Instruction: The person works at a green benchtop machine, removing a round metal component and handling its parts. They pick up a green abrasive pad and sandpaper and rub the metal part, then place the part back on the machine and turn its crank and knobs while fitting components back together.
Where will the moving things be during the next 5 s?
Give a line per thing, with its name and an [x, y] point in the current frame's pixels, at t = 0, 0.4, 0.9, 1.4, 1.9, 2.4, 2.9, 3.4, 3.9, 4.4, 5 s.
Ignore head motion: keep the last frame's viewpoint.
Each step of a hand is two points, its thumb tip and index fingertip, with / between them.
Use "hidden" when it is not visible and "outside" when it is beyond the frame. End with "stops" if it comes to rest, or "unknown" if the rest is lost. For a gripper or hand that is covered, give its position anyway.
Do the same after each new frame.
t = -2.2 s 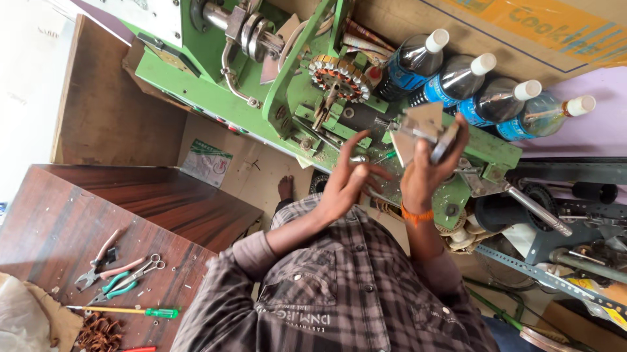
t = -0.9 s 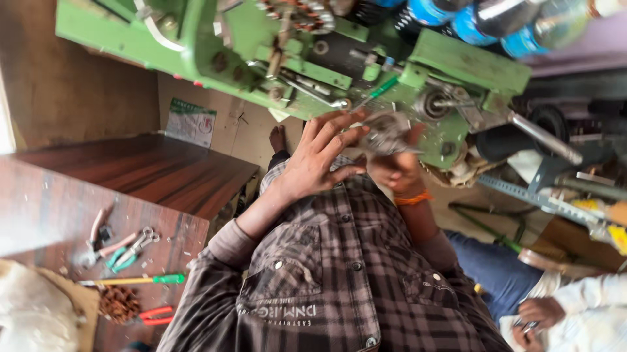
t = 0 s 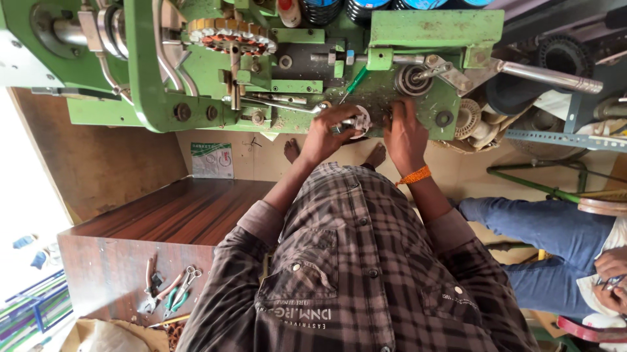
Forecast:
round metal component with shaft and plates: [355, 121] [356, 123] [369, 126] [371, 98] [366, 100] [367, 97] [367, 93] [367, 89] [363, 95] [362, 106] [359, 109]
metal Allen key: [383, 112] [383, 117] hidden hidden hidden hidden hidden hidden [389, 115] [375, 125] [374, 124]
left hand: [360, 134]/[358, 109] [362, 137]/[362, 112] [371, 144]/[382, 118] [381, 122]/[389, 100] [379, 125]/[384, 102] unknown
right hand: [385, 119]/[393, 106] [399, 125]/[396, 119] [396, 131]/[391, 127] [372, 102]/[373, 100] [332, 91]/[330, 82] [262, 209]/[243, 225] [268, 209]/[249, 224] [266, 103]/[261, 95] [404, 122]/[398, 123] [388, 129]/[383, 132] [391, 125]/[386, 137]

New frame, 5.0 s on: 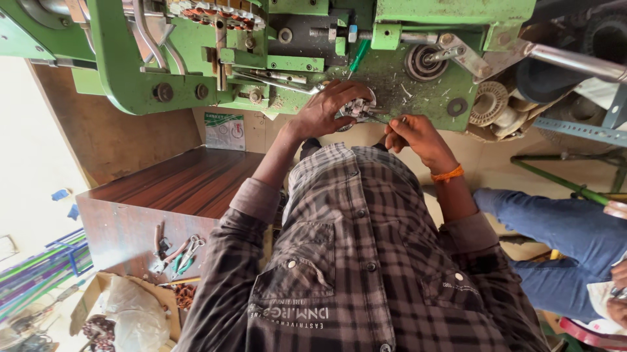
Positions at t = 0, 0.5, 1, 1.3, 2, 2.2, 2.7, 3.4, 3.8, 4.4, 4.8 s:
round metal component with shaft and plates: [360, 106] [365, 101] [365, 99] [364, 101] [367, 99] [366, 99] [365, 102] [359, 100] [352, 101] [357, 93] [358, 100]
metal Allen key: [377, 119] [395, 116] [411, 110] [386, 136] [386, 109] [384, 111] hidden hidden hidden hidden hidden
left hand: [354, 125]/[370, 97] [367, 122]/[364, 81] [364, 114]/[366, 88] [362, 114]/[364, 89] [364, 115]/[366, 89] [365, 115]/[362, 90] [367, 116]/[361, 91] [363, 82]/[357, 79] [359, 85]/[367, 87] [376, 78]/[382, 67] [369, 81]/[374, 76]
right hand: [394, 121]/[389, 133] [397, 118]/[393, 124] [414, 114]/[404, 117] [392, 111]/[381, 120] [389, 107]/[386, 120] [385, 112]/[385, 123] [379, 117]/[377, 125] [393, 100]/[389, 93] [371, 107]/[367, 107] [376, 99]/[372, 101] [376, 104]/[372, 107]

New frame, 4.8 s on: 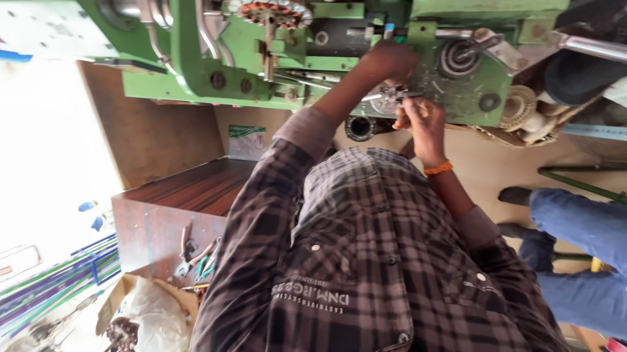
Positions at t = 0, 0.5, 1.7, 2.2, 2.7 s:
left hand: [402, 80]/[407, 75] [395, 83]/[401, 86] [395, 82]/[402, 83] [409, 90]/[398, 83] [361, 124]/[365, 111]
right hand: [408, 103]/[404, 106] [406, 100]/[402, 104] [407, 104]/[404, 107] [412, 104]/[411, 107] outside

